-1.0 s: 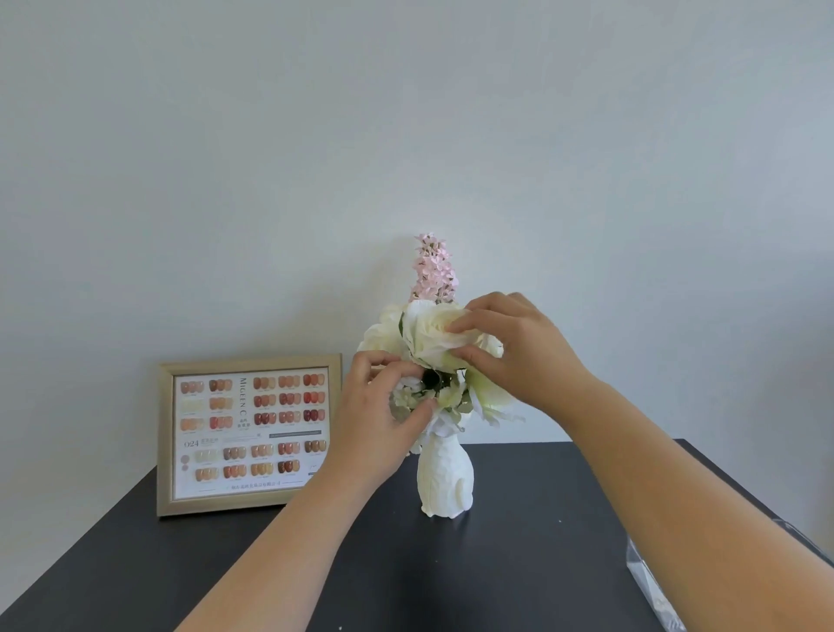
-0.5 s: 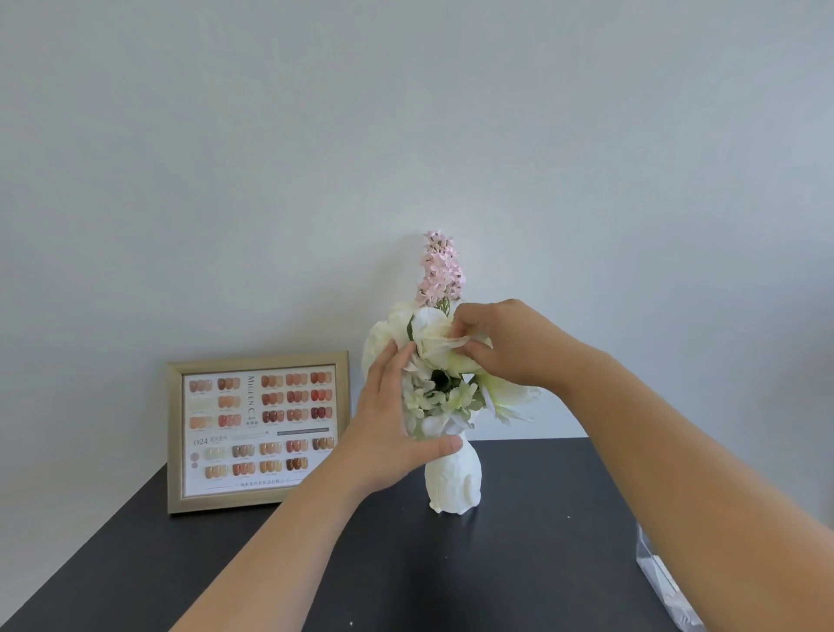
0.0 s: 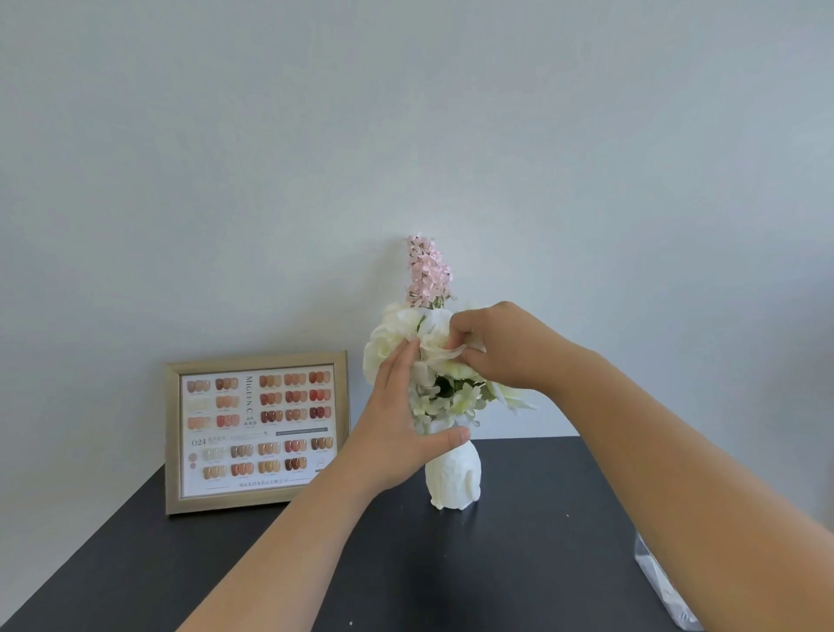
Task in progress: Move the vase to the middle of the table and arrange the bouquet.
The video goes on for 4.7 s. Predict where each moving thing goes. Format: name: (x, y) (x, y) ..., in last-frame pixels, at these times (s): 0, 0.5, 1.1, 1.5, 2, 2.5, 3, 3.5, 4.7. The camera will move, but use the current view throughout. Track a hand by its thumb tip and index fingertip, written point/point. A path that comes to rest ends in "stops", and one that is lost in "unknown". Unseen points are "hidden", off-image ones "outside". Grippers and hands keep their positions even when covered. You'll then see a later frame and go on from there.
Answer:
bouquet of white roses and hydrangea: (443, 365) (457, 365) (450, 361) (458, 364) (459, 366) (460, 366) (454, 364) (453, 365) (461, 361)
pink flower sprig: (429, 272) (429, 272) (418, 262) (444, 250) (437, 267) (425, 270) stops
left hand: (471, 431)/(418, 334) (421, 332)/(416, 300) (456, 363)/(455, 320) (463, 354)/(457, 332) (455, 350)/(449, 334) (382, 329)/(373, 313) (410, 328)/(409, 303) (389, 345)/(380, 324) (437, 511)/(434, 451)
right hand: (467, 348)/(458, 352) (477, 250)/(473, 263) (423, 303)/(427, 292) (442, 298)/(442, 274) (443, 305)/(439, 294) (532, 317)/(523, 321) (492, 319)/(473, 312) (537, 339)/(525, 324) (474, 467)/(476, 445)

